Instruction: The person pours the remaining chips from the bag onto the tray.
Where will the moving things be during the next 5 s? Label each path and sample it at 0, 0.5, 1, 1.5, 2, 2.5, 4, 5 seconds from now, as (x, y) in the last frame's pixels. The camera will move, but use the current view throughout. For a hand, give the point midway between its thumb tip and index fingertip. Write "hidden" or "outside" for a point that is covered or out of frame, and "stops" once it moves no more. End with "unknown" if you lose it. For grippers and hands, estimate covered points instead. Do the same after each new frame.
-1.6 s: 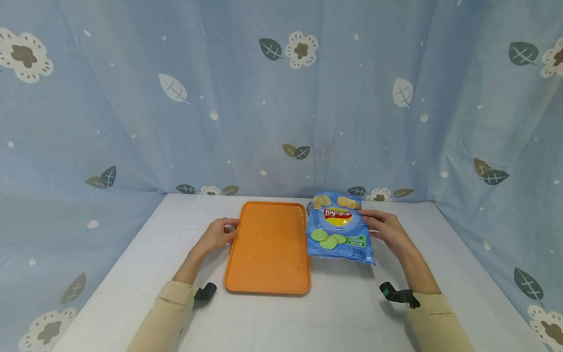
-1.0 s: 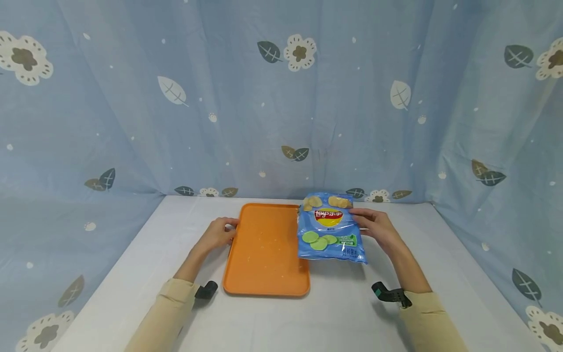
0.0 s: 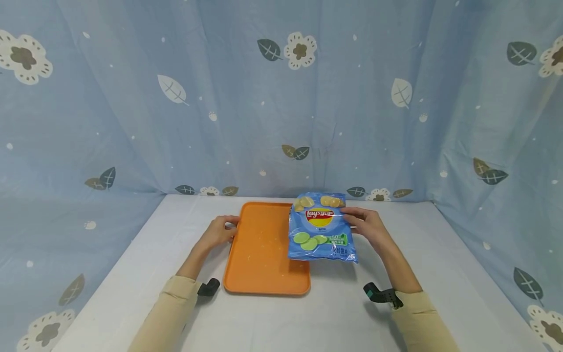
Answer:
blue Lay's chip bag: (321, 226) (318, 225) (315, 225) (314, 225) (311, 224) (311, 225) (308, 223) (304, 222)
right hand: (343, 213) (340, 212) (338, 212) (336, 213) (334, 210) (333, 211) (326, 206) (318, 203)

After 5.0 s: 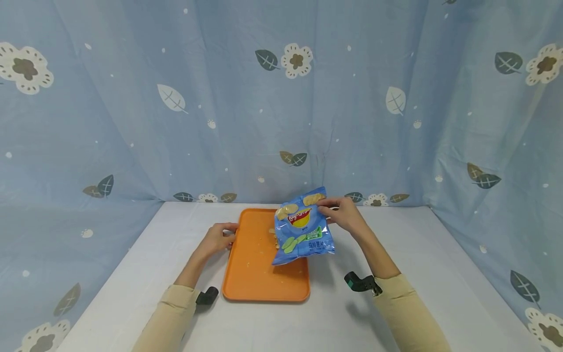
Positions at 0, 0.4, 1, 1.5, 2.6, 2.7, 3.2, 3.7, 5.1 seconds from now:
blue Lay's chip bag: (303, 227) (297, 227) (291, 230) (292, 227) (297, 224) (297, 224) (301, 228) (300, 229) (306, 226)
right hand: (316, 208) (311, 208) (303, 209) (303, 206) (308, 202) (308, 202) (308, 208) (306, 208) (314, 206)

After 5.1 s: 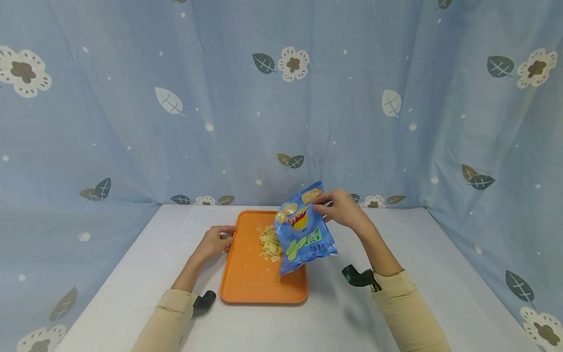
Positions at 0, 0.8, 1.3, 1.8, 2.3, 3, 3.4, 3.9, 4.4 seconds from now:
blue Lay's chip bag: (304, 228) (310, 225) (311, 224) (311, 229) (314, 232) (322, 235) (326, 234) (334, 238) (339, 241)
right hand: (312, 208) (320, 206) (323, 205) (324, 211) (328, 216) (343, 219) (348, 219) (356, 223) (362, 227)

